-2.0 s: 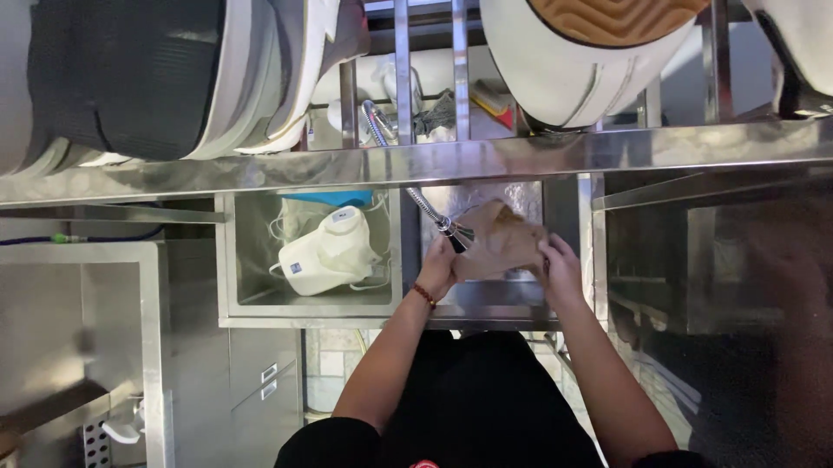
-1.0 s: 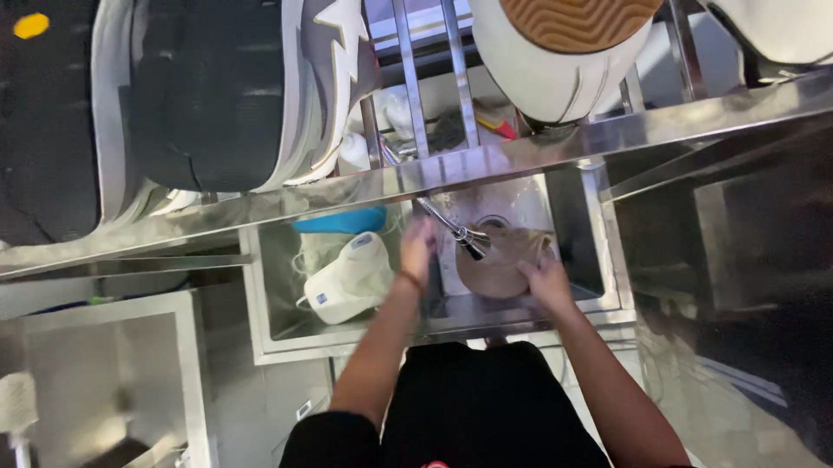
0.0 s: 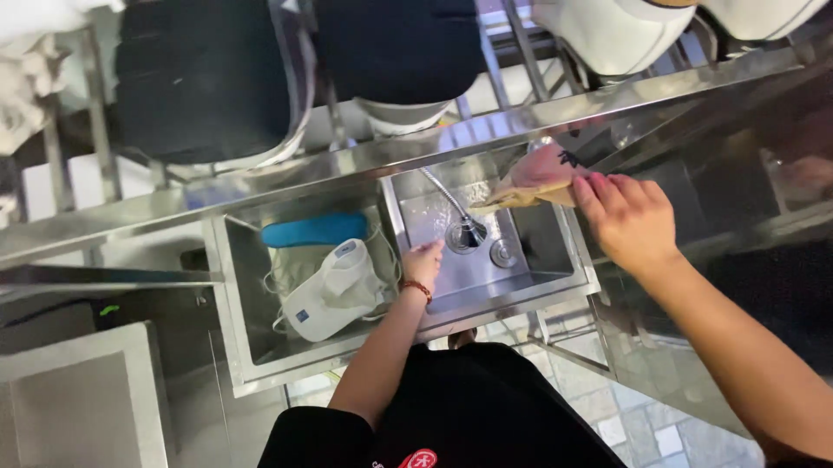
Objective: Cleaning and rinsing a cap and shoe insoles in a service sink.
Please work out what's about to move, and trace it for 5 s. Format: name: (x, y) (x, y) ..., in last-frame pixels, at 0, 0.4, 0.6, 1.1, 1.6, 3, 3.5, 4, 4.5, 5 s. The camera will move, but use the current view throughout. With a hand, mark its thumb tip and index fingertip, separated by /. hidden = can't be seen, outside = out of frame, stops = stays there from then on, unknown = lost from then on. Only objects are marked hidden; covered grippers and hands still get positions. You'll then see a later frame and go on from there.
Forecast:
tan cap with black logo: (540, 179) (563, 174) (580, 161) (471, 223) (364, 255) (372, 290) (368, 284) stops
white cap with gold NY logo: (333, 292) (333, 292) (333, 292) (354, 277) (296, 280) (354, 297) (342, 292) (362, 260) (318, 281) (315, 273)
left hand: (438, 243)/(438, 244) (393, 274)/(393, 274) (341, 284)/(334, 283) (306, 287)/(310, 284) (275, 285)/(279, 273) (370, 300)/(353, 287) (372, 326)/(371, 320) (322, 310)/(318, 303) (348, 302)/(331, 297) (337, 276)/(333, 286)
right hand: (593, 205)/(579, 178) (617, 170)/(612, 157) (652, 169)/(648, 163) (539, 216)/(535, 200) (385, 247)/(386, 234) (369, 279)/(372, 270) (350, 301)/(351, 275) (386, 273)/(395, 263) (373, 289)/(353, 281) (390, 289)/(394, 289)

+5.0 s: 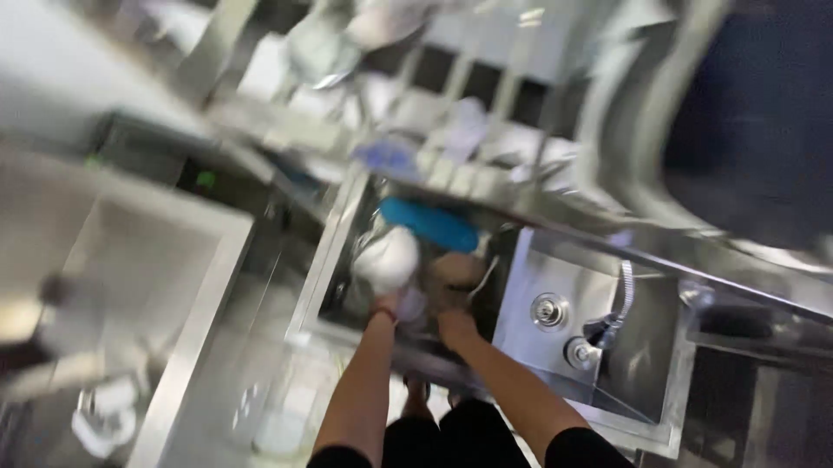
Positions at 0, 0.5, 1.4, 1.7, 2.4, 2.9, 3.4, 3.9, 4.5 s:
white cap with gold NY logo: (388, 263) (401, 243) (426, 282) (438, 280) (462, 284) (451, 259) (454, 278) (443, 289) (459, 282)
left hand: (407, 280)/(395, 284) (390, 258)/(397, 250) (402, 303)/(414, 284) (401, 298)/(414, 278) (387, 306)/(391, 288) (403, 257)/(397, 234) (387, 252)/(385, 231) (415, 241)/(428, 216) (423, 250)/(437, 224)
right hand: (446, 324)/(447, 326) (438, 281)/(424, 283) (480, 322)/(468, 303) (500, 334)/(494, 299) (519, 307)/(512, 295) (527, 329)/(522, 308) (538, 348)/(531, 332) (513, 361)/(507, 338) (521, 346)/(524, 325)

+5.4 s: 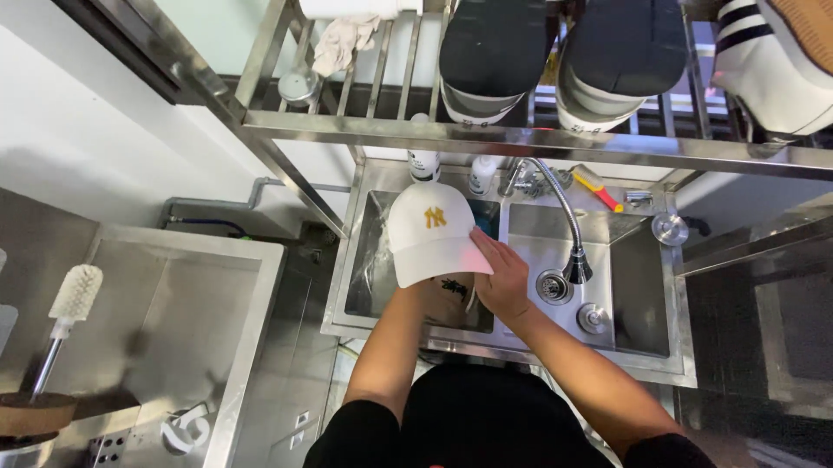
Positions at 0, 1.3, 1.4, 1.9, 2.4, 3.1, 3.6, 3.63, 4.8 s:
white cap with gold NY logo: (435, 234) (445, 258) (450, 260) (505, 246) (543, 250) (577, 221) (569, 228) (570, 228) (591, 238)
left hand: (400, 218)/(419, 207) (393, 219)/(413, 228) (387, 213)/(408, 219) (399, 253)/(419, 263) (466, 229)/(488, 217) (527, 218)/(521, 202) (510, 215)/(526, 210) (508, 215)/(526, 212) (677, 358)/(673, 365)
right hand: (480, 255)/(475, 232) (483, 269)/(482, 256) (487, 271)/(486, 259) (519, 251)/(521, 232) (598, 237)/(578, 221) (582, 174)/(573, 174) (604, 188)/(586, 192) (609, 192)/(590, 198) (649, 333)/(647, 313)

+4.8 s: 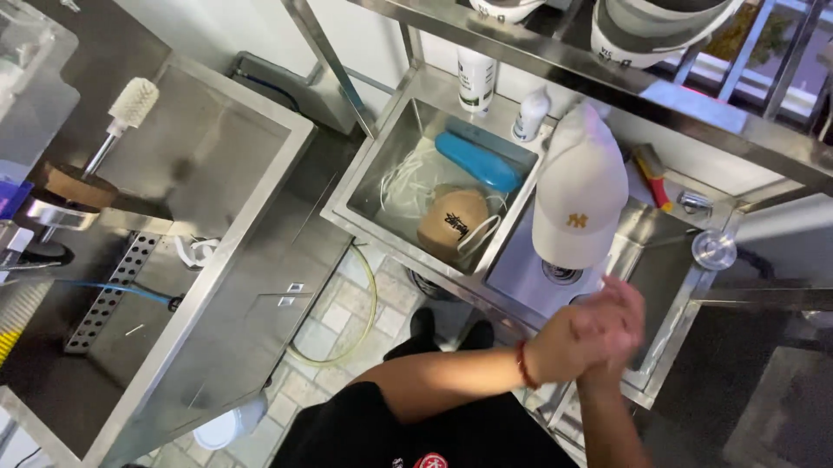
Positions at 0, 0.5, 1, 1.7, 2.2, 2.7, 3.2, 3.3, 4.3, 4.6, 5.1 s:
left hand: (613, 347)/(607, 353) (496, 211)/(503, 207) (564, 154)/(567, 146) (532, 211)/(536, 200) (580, 271)/(579, 256) (574, 275)/(572, 259) (582, 283)/(583, 262) (584, 284)/(584, 263) (522, 251)/(521, 232) (484, 247)/(481, 230) (594, 259)/(586, 244)
right hand: (583, 306)/(596, 290) (590, 281)/(573, 277) (573, 247)/(559, 242) (583, 240)/(567, 228) (578, 252)/(552, 253) (577, 246)/(548, 244) (568, 262)/(563, 263) (575, 257)/(567, 257) (569, 258)/(560, 262) (563, 254)/(559, 250) (574, 247)/(580, 234)

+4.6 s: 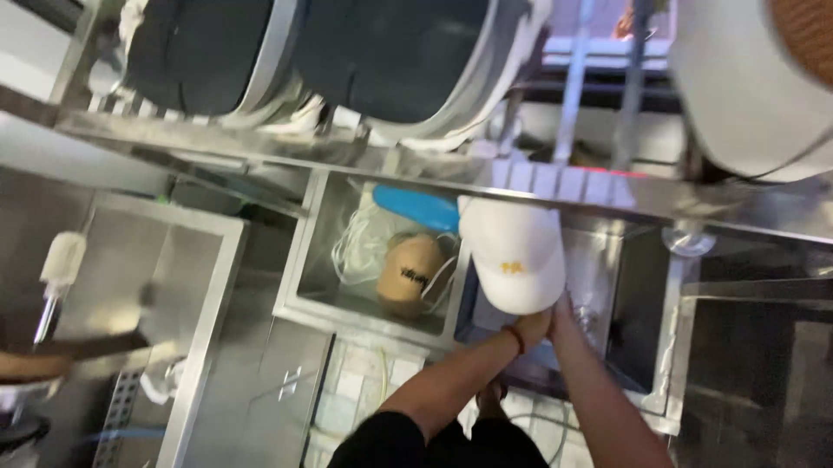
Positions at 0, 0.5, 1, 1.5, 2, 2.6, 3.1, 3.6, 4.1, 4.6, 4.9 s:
blue shoe insole: (418, 208) (418, 208) (418, 208) (418, 208) (418, 208) (417, 223) (352, 216) (319, 218) (298, 229) (285, 240) (310, 242)
blue shoe insole: hidden hidden hidden hidden hidden hidden hidden (341, 225) (351, 244) (358, 264) (362, 264)
left hand: (434, 301)/(430, 282) (551, 282)/(542, 266) (520, 274)/(515, 262) (493, 207)/(499, 203) (488, 180)/(495, 175) (415, 222)/(423, 213) (382, 225)/(373, 208) (344, 225)/(358, 220) (323, 230)/(321, 214) (320, 235)/(300, 222) (326, 229)/(320, 223)
right hand: (528, 274)/(526, 268) (525, 278)/(532, 259) (524, 284)/(536, 264) (538, 297)/(541, 312) (546, 303)/(543, 315) (537, 352)/(537, 346) (411, 313)/(423, 301) (323, 257)/(357, 223) (367, 256)/(378, 245) (358, 254)/(382, 235) (361, 258)/(386, 233)

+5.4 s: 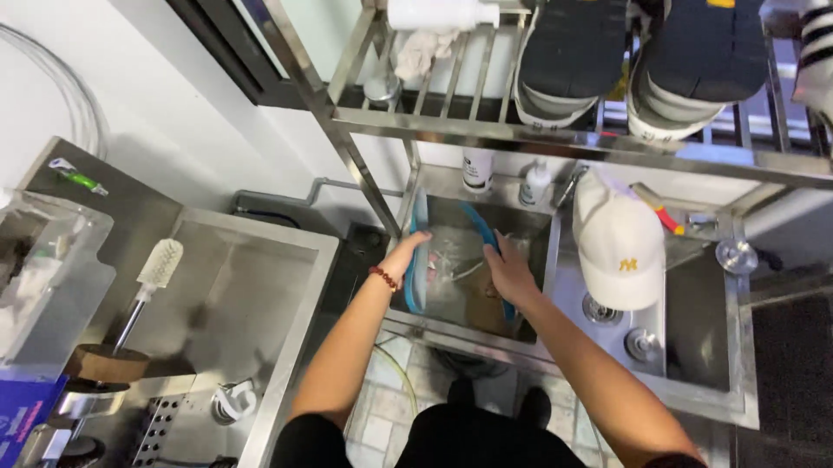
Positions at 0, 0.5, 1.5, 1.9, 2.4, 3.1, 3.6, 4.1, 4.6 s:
blue shoe insole: (416, 252) (382, 223) (418, 61) (414, 36) (400, 122) stops
blue shoe insole: (493, 257) (501, 191) (475, 50) (495, 22) (462, 108) stops
bunch of white shoelaces: (449, 264) (449, 264) (449, 264) (449, 264) (449, 264) (444, 298) (445, 280) (453, 324) (434, 265)
left hand: (427, 233)/(432, 242) (365, 185)/(416, 204) (434, 46)/(394, 8) (431, 48)/(398, 10) (418, 154)/(407, 126) (410, 345)/(405, 329) (409, 330)/(405, 321) (404, 329)/(402, 324) (461, 300)/(455, 263)
right hand: (489, 246)/(498, 232) (508, 179)/(494, 160) (449, 80)/(491, 39) (467, 60)/(498, 33) (460, 220)/(461, 216) (443, 321)/(445, 300) (443, 267)/(449, 263) (457, 328)/(456, 319) (435, 270)/(428, 264)

